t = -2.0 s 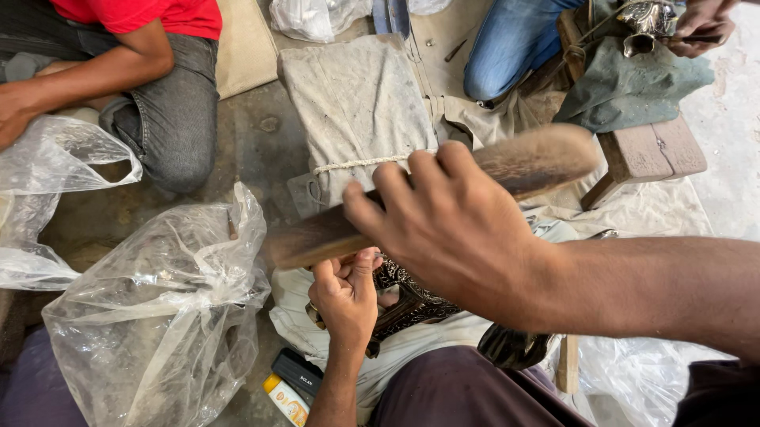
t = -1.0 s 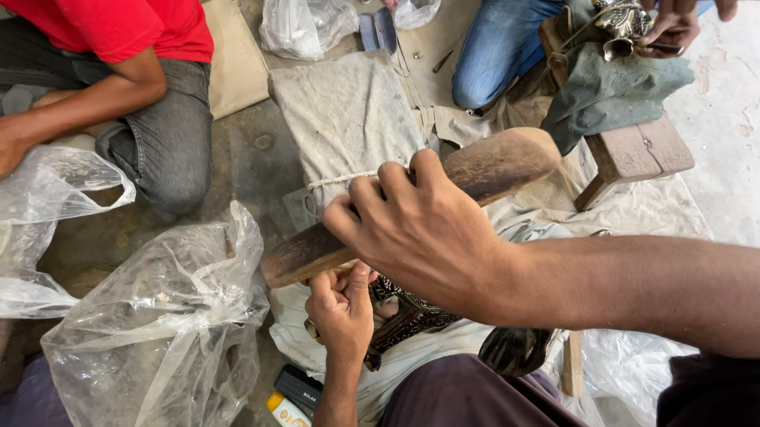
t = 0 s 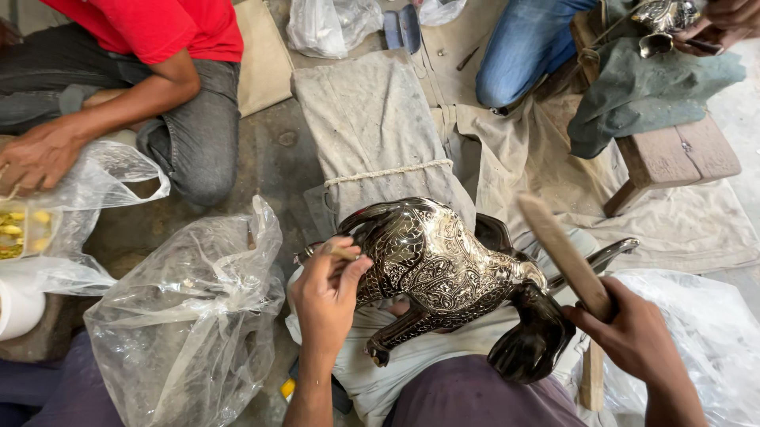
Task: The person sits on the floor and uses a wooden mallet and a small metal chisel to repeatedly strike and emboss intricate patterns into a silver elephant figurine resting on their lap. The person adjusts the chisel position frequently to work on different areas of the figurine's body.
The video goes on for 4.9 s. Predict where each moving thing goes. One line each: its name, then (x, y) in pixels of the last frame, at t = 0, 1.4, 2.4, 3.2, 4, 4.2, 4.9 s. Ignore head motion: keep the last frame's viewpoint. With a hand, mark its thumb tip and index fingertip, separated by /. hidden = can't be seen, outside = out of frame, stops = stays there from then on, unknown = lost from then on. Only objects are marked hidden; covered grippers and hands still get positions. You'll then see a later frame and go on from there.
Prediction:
flat wooden mallet stick: (572, 266) (536, 252) (571, 253) (561, 260) (577, 264) (578, 254) (525, 219)
small metal chisel: (348, 253) (432, 248) (438, 249) (441, 253) (350, 246) (356, 222) (411, 195)
left hand: (363, 260)/(348, 243) (410, 253)/(433, 240) (416, 258)/(437, 240) (412, 253)/(439, 244) (367, 251)/(360, 243) (374, 238)/(365, 220) (421, 216)/(409, 194)
right hand: (562, 308)/(588, 294) (546, 259)/(555, 239) (551, 257)/(563, 234) (556, 277)/(568, 250) (563, 290)/(587, 271) (556, 290)/(588, 267) (564, 240)/(543, 200)

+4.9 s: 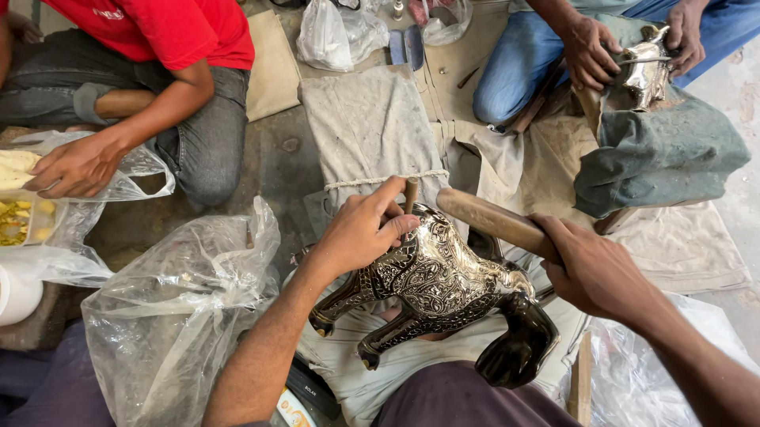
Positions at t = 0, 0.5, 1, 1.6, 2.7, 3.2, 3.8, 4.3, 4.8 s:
flat wooden mallet stick: (517, 232) (529, 185) (546, 178) (547, 180) (544, 224) (570, 200) (574, 218) (537, 239) (535, 228)
small metal chisel: (408, 199) (416, 210) (418, 212) (422, 217) (425, 230) (428, 232) (430, 236) (432, 239) (437, 241)
left hand: (416, 220)/(407, 198) (423, 227)/(415, 204) (421, 233)/(426, 201) (423, 235)/(427, 204) (426, 243)/(425, 221) (413, 237)/(436, 218) (419, 242)/(435, 221) (414, 243)/(434, 225) (410, 244)/(442, 230)
right hand: (553, 255)/(534, 216) (555, 230)/(549, 177) (553, 233)/(556, 181) (546, 237)/(552, 190) (556, 249)/(544, 189) (551, 248)/(551, 198) (550, 253)/(562, 216) (550, 258)/(553, 221) (535, 247)/(544, 225)

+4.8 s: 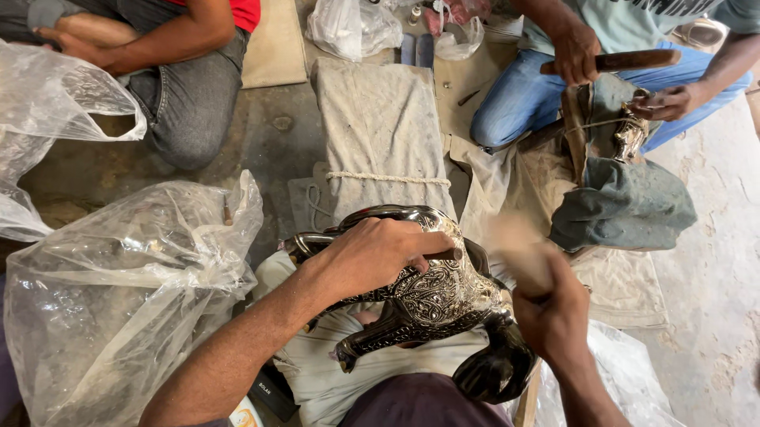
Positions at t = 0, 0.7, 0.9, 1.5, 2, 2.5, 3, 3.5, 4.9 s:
flat wooden mallet stick: (526, 261) (564, 266) (558, 266) (431, 181) (420, 197) (451, 196) (395, 223) (459, 195) (501, 194)
small metal chisel: (441, 254) (439, 260) (440, 259) (366, 243) (358, 252) (364, 262) hidden hidden hidden
left hand: (412, 252)/(449, 244) (412, 254)/(453, 248) (415, 251)/(449, 247) (383, 245)/(375, 246) (382, 250)/(374, 249) (386, 256)/(381, 255) (387, 257)/(384, 250) (388, 257)/(385, 252) (402, 270)/(396, 266)
right hand: (522, 279)/(536, 260) (519, 268)/(528, 255) (517, 267)/(526, 247) (402, 194)/(388, 165) (386, 214)/(366, 175) (370, 227)/(365, 186) (397, 240)/(363, 192) (402, 223)/(390, 184) (449, 200)/(415, 177)

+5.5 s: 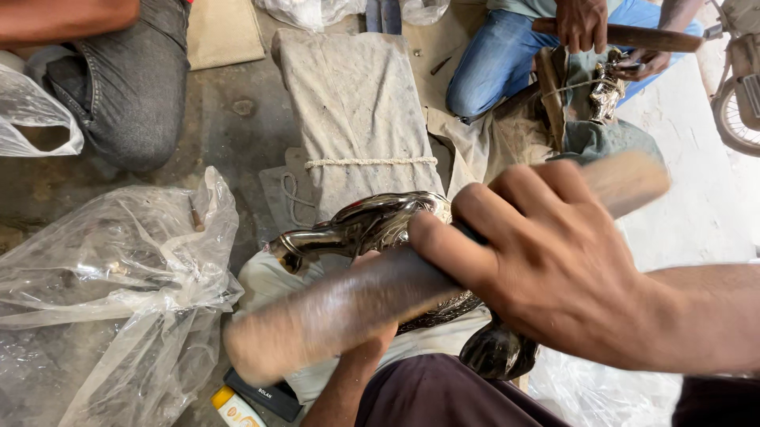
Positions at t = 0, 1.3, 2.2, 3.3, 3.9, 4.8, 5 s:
flat wooden mallet stick: (449, 263) (553, 223) (498, 117) (510, 225) (532, 220) (545, 230) (727, 227)
small metal chisel: hidden (358, 209) (414, 203) (402, 224) (388, 211) (389, 219) (324, 239)
left hand: (399, 275)/(390, 270) (386, 229)/(368, 211) (427, 227)/(411, 206) (412, 242)/(404, 217) (402, 233)/(394, 202) (397, 239)/(392, 217) (353, 252)/(340, 238)
right hand: (468, 244)/(444, 215) (555, 261)/(570, 219) (500, 186)/(495, 163) (520, 231)/(522, 213) (544, 269)/(543, 219) (546, 235)/(530, 203) (664, 256)/(686, 232)

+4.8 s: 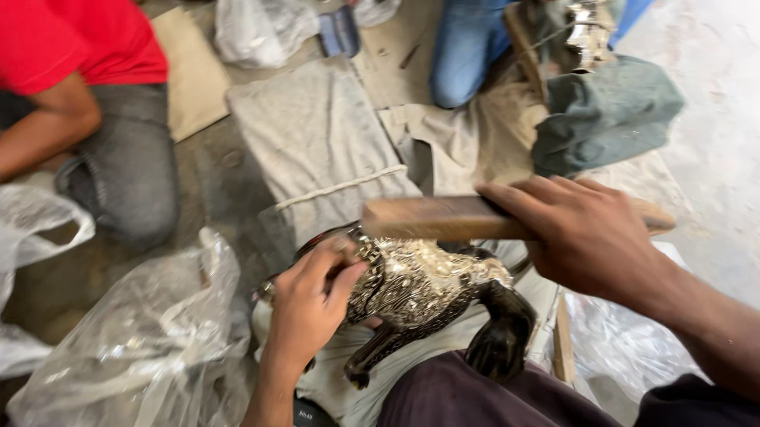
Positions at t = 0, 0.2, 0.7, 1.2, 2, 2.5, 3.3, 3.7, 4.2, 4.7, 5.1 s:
flat wooden mallet stick: (517, 218) outside (678, 267) (644, 247) (479, 176) (459, 184) (425, 194) (432, 195) (437, 194) (516, 180) (454, 156)
small metal chisel: (346, 251) (295, 282) (276, 285) (330, 243) (344, 251) (354, 255) (358, 255) (361, 258) (364, 259) (343, 262) (357, 260)
left hand: (357, 268)/(348, 249) (326, 286)/(311, 277) (306, 287)/(288, 276) (351, 255)/(337, 242) (360, 272)/(345, 238) (370, 276)/(354, 254) (372, 275)/(362, 255) (374, 276)/(365, 258) (374, 280)/(366, 258) (366, 276)/(353, 259) (372, 277)/(361, 260)
right hand: (521, 223)/(494, 194) (697, 201)/(720, 167) (658, 245)/(655, 249) (632, 212)/(657, 193) (503, 189)/(477, 147) (483, 192)/(450, 159) (456, 204)/(429, 171) (453, 221)/(441, 190) (464, 225)/(458, 192) (489, 191)/(497, 178) (470, 189)/(467, 162)

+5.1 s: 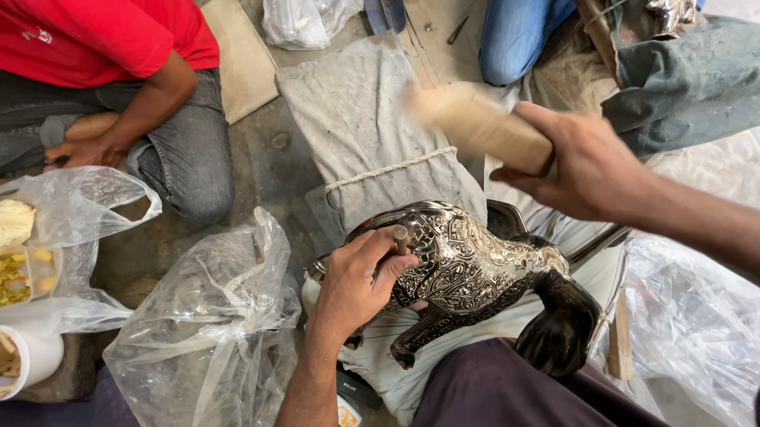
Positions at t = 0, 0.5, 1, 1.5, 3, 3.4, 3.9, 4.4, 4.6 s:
flat wooden mallet stick: (499, 135) (507, 168) (528, 177) (526, 170) (551, 189) (575, 123) (587, 124) (606, 124) (572, 167)
small metal chisel: (400, 241) (405, 242) (403, 252) (406, 248) (404, 257) (406, 245) (408, 244) (412, 241) (414, 240)
left hand: (415, 257)/(404, 240) (415, 259)/(407, 238) (414, 262)/(409, 232) (414, 265)/(408, 237) (415, 264)/(410, 240) (413, 263)/(410, 233) (409, 263)/(409, 237) (402, 261)/(416, 235) (398, 259)/(414, 234)
right hand: (516, 169)/(513, 141) (532, 178)/(522, 152) (515, 176)/(518, 158) (521, 179)/(519, 153) (540, 187)/(539, 172) (534, 194)/(542, 174) (540, 198)/(549, 183) (548, 208)/(553, 186) (557, 213)/(563, 176)

